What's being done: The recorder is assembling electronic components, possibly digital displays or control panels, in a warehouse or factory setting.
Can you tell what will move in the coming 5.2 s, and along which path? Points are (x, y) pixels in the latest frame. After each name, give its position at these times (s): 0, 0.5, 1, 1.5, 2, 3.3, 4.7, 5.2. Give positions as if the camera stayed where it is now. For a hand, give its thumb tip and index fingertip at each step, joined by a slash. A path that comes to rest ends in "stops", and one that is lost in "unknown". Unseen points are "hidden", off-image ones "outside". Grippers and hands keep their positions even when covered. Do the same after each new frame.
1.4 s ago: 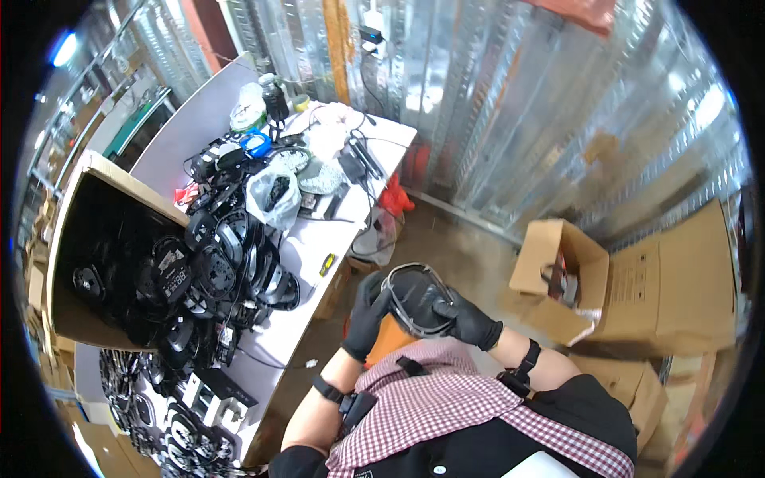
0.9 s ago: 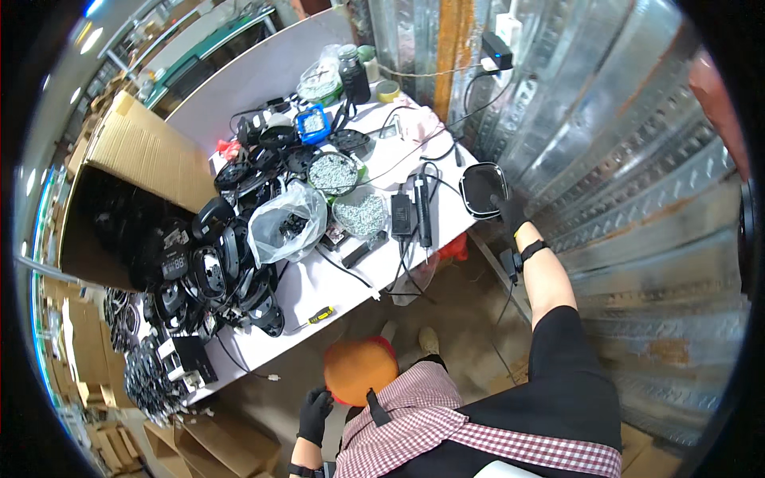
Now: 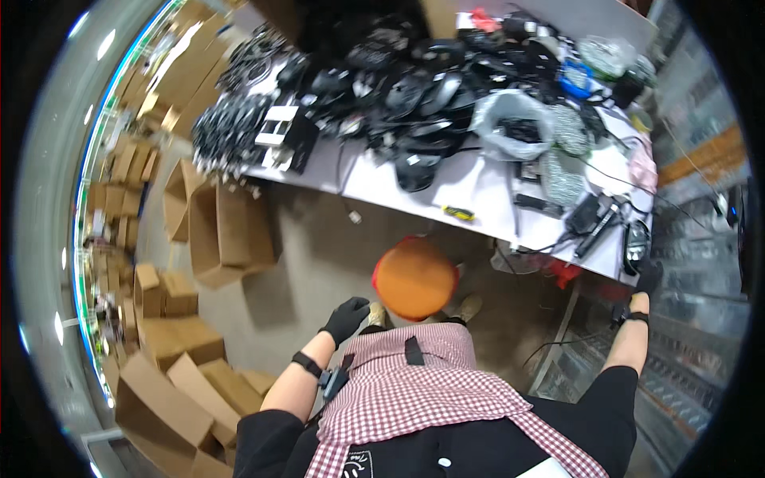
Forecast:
black display cover with chrome rim: (637, 246) (624, 239) stops
clear plastic bag of black parts: (514, 125) (514, 125) (514, 125) (514, 125) (514, 125) (514, 125) (547, 137) (488, 161)
left hand: (367, 309)/(366, 303) (314, 345)/(314, 342) (297, 364)/(301, 361) (273, 287)/(276, 288) (241, 261)/(244, 260) (256, 214)/(255, 207) (262, 195)/(264, 186) (258, 199)/(261, 190)
right hand: (648, 262)/(653, 259) (551, 300)/(560, 290) (427, 289)/(432, 281) (327, 240)/(329, 235) (303, 248)/(314, 245) (297, 219)/(304, 215) (554, 157)/(560, 162) (498, 195)/(525, 192)

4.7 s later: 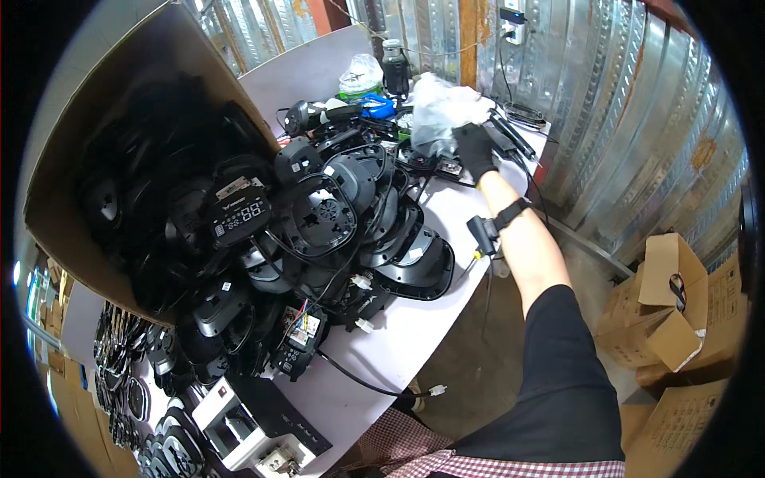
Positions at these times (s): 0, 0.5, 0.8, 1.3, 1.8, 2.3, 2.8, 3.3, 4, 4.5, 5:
clear plastic bag of black parts: (445, 114) (449, 169) (459, 192) (446, 192) stops
yellow and black screwdriver: (476, 257) (476, 257) (476, 257) (476, 257) (476, 257) (476, 257) (476, 257) (476, 257) (552, 268) hidden hidden
left hand: outside outside outside outside outside outside (420, 401)/(426, 362) (376, 371)/(394, 338) (428, 362)/(447, 334) (438, 354)/(455, 327) (439, 363)/(458, 335)
right hand: (452, 132)/(457, 131) (467, 202)/(476, 169) (479, 224)/(479, 206) (502, 160)/(502, 160) (534, 188)/(533, 180) (511, 327)/(511, 325) (472, 353)/(473, 351) (472, 330)/(473, 323) (506, 329)/(505, 329) (488, 216)/(493, 216) (447, 146)/(451, 145)

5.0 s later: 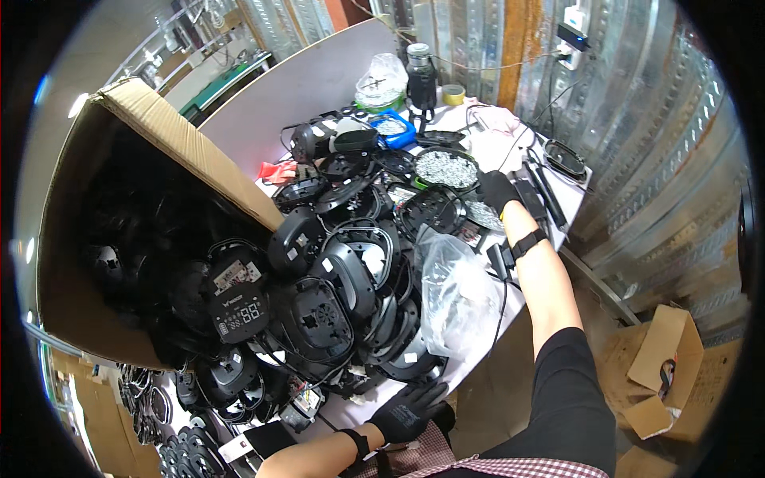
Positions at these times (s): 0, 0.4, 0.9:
round tray of silver screws: (446, 168) (455, 164) (477, 317)
right hand: (473, 183)/(477, 180) (480, 167)/(484, 177) (553, 242)/(537, 235)

